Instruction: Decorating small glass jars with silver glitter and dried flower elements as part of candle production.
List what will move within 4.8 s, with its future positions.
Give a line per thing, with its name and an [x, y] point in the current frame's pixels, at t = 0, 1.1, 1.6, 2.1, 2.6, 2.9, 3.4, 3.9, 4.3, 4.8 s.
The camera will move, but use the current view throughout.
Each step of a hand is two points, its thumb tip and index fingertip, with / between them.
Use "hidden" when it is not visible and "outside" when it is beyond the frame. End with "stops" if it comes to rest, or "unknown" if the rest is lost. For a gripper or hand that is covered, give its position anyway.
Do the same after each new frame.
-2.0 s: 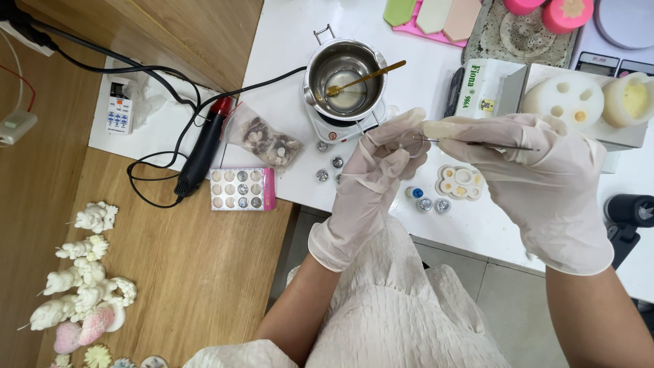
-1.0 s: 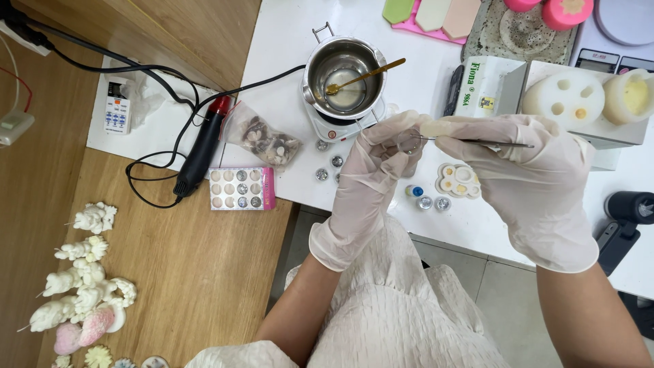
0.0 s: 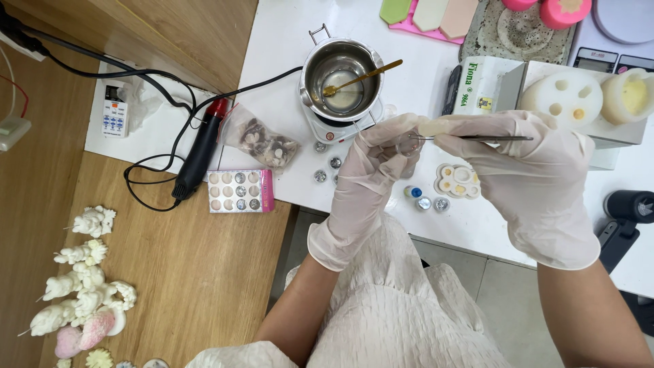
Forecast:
small clear round jar: [408, 143] [283, 152] [287, 155] [296, 153] [388, 159] [429, 177] [431, 188] [431, 189] [398, 171] [313, 167]
metal tweezers: [474, 138] [393, 139] [389, 139] [389, 138] [519, 145] [527, 201] [521, 203] [517, 203] [546, 173] [421, 141]
left hand: [406, 157]/[404, 127] [282, 166]/[273, 139] [285, 168]/[277, 142] [296, 166]/[287, 138] [381, 171]/[382, 141] [416, 187]/[423, 156] [417, 189]/[436, 163] [415, 188]/[435, 167] [388, 176]/[404, 152] [302, 172]/[315, 145]
right hand: [448, 142]/[447, 137] [381, 142]/[392, 143] [377, 143]/[386, 140] [381, 143]/[392, 145] [488, 130]/[489, 127] [500, 202]/[486, 178] [506, 221]/[478, 183] [505, 229]/[481, 186] [510, 187]/[490, 169] [410, 143]/[410, 143]

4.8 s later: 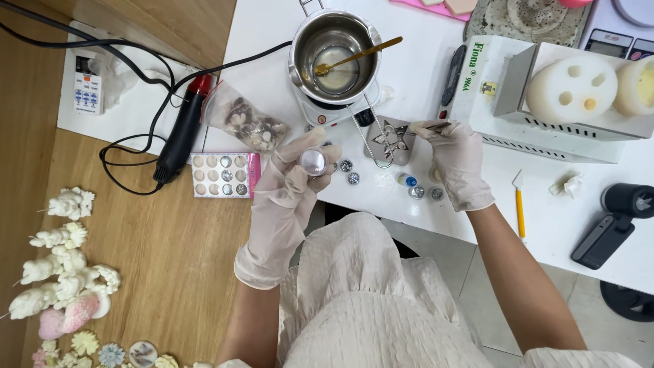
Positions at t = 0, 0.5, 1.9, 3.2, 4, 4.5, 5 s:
small clear round jar: [313, 162] [300, 166] [365, 177] [420, 192] [415, 188] [400, 174] [335, 165]
metal tweezers: [429, 128] [415, 123] [506, 128] [489, 218] [478, 210] [507, 197] [451, 152]
left hand: [300, 168]/[314, 136] [288, 174]/[300, 141] [345, 186]/[362, 152] [399, 188]/[425, 176] [394, 176]/[430, 167] [377, 167]/[422, 152] [315, 159]/[345, 148]
right hand: [417, 130]/[417, 129] [403, 126]/[408, 124] [474, 125]/[479, 121] [472, 232]/[462, 206] [483, 215]/[451, 192] [484, 206]/[489, 187] [437, 153]/[437, 147]

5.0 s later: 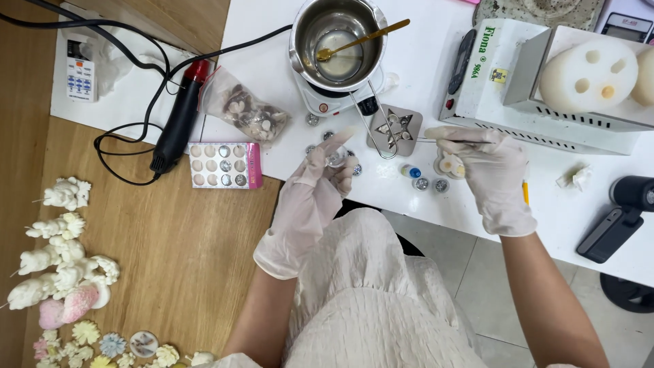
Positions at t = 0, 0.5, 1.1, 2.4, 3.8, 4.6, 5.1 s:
small clear round jar: [335, 155] [322, 157] [372, 169] [383, 171] [341, 171] [344, 171] [358, 170]
metal tweezers: [458, 141] [439, 133] [475, 172] [494, 164] [447, 135] [448, 134] [474, 158]
left hand: [314, 150]/[346, 137] [299, 153]/[329, 141] [348, 160]/[383, 150] [364, 161]/[397, 169] [321, 163]/[350, 168] [323, 162]/[352, 166] [335, 162]/[364, 166]
right hand: [443, 143]/[443, 136] [427, 135]/[431, 133] [454, 151]/[461, 144] [478, 155]/[473, 153] [438, 133]/[435, 136] [437, 130]/[440, 142] [453, 148]/[461, 140]

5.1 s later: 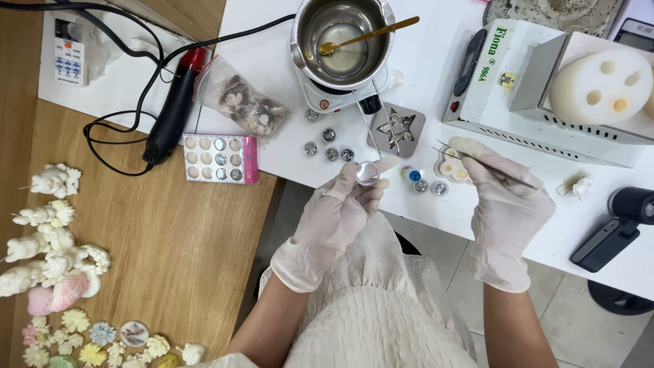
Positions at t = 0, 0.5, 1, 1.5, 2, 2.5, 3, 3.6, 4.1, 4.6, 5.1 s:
small clear round jar: [367, 174] [359, 178] [357, 177] [341, 173] [337, 172] [357, 173] [422, 193] [423, 202] [411, 193] [311, 185] [311, 190]
metal tweezers: [487, 167] [434, 142] [438, 143] [417, 125] [408, 124] [440, 127] [488, 231] [483, 243] [510, 232] [438, 150] [425, 150]
left hand: [344, 165]/[374, 169] [337, 169]/[370, 171] [336, 168]/[371, 172] [320, 165]/[351, 170] [316, 163]/[346, 165] [336, 164]/[371, 167] [400, 178]/[432, 186] [407, 185]/[434, 198] [392, 182]/[419, 192] [295, 180]/[321, 181] [291, 187]/[317, 185]
right hand: [466, 155]/[474, 148] [435, 146]/[425, 138] [434, 151]/[429, 144] [419, 137]/[420, 135] [423, 133]/[417, 130] [441, 137]/[434, 129] [466, 227]/[476, 205] [465, 238]/[467, 214] [492, 215]/[494, 210] [440, 164]/[426, 147] [419, 161]/[410, 148]

